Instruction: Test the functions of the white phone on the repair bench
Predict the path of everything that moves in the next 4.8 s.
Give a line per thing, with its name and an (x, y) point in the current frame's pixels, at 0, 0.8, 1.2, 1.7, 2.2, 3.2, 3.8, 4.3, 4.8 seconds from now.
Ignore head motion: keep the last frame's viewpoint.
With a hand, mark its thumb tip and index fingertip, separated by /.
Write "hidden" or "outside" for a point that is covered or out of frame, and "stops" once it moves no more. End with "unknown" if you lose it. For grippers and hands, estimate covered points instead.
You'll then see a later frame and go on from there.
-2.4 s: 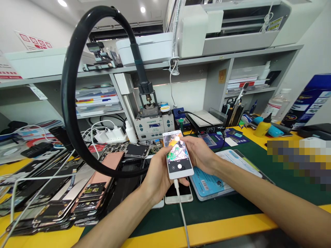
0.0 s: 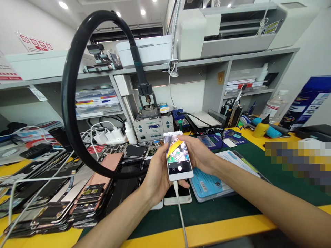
left hand: (170, 144)/(182, 145) (174, 150)/(182, 147) (170, 145)/(181, 146) (166, 144)/(181, 147) (167, 143)/(181, 146) (169, 145)/(183, 146) (174, 151)/(181, 149) (167, 144)/(180, 145) (166, 144)/(179, 145)
right hand: (177, 137)/(170, 148) (179, 137)/(171, 149) (179, 138)/(169, 146) (178, 145)/(171, 150) (176, 148)/(172, 152) (176, 140)/(170, 151) (178, 139)/(170, 148) (179, 151)/(170, 151) (179, 165)/(172, 150)

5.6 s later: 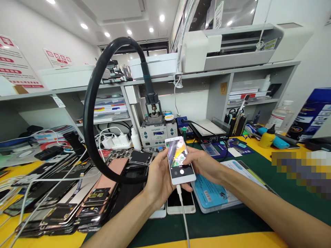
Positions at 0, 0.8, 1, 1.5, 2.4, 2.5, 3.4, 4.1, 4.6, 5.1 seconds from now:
right hand: (183, 163)/(174, 153) (187, 169)/(176, 156) (184, 166)/(176, 155) (186, 169)/(175, 156) (185, 176)/(171, 153) (184, 175)/(171, 153) (184, 174)/(171, 153) (181, 153)/(172, 152) (186, 172)/(173, 150) (183, 173)/(172, 151)

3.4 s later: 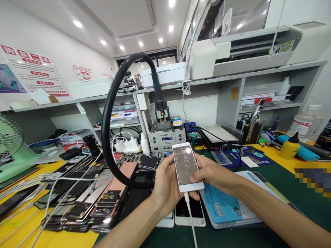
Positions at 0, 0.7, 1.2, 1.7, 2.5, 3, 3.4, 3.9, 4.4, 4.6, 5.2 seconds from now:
right hand: (193, 183)/(179, 159) (190, 161)/(181, 159) (195, 181)/(182, 157) (192, 182)/(181, 158) (192, 180)/(182, 158) (193, 179)/(183, 156) (193, 176)/(182, 157) (192, 163)/(181, 156) (197, 182)/(182, 158) (197, 182)/(183, 159) (195, 180)/(183, 159)

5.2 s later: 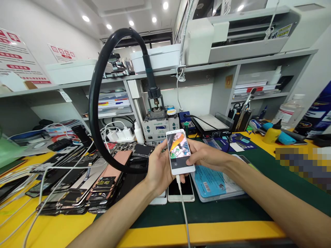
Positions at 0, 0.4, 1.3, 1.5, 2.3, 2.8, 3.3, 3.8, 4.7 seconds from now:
right hand: (186, 163)/(175, 145) (187, 162)/(175, 146) (180, 143)/(173, 150) (183, 155)/(175, 148) (188, 167)/(174, 146) (187, 165)/(174, 147) (186, 166)/(174, 147) (185, 165)/(174, 148) (181, 144)/(172, 148)

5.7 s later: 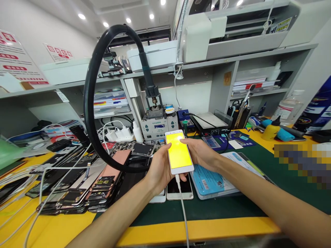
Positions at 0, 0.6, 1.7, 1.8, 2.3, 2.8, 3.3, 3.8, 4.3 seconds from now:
left hand: (172, 145)/(183, 143) (171, 144)/(184, 144) (173, 148)/(183, 145) (177, 150)/(181, 147) (175, 148)/(184, 146) (172, 144)/(184, 144) (172, 148)/(181, 145) (176, 147)/(182, 144) (172, 154)/(184, 145)
right hand: (179, 140)/(170, 144) (177, 147)/(174, 148) (179, 139)/(170, 146) (179, 139)/(169, 146) (180, 141)/(170, 149) (176, 144)/(171, 145) (180, 141)/(172, 146) (182, 140)/(172, 147) (179, 144)/(175, 144)

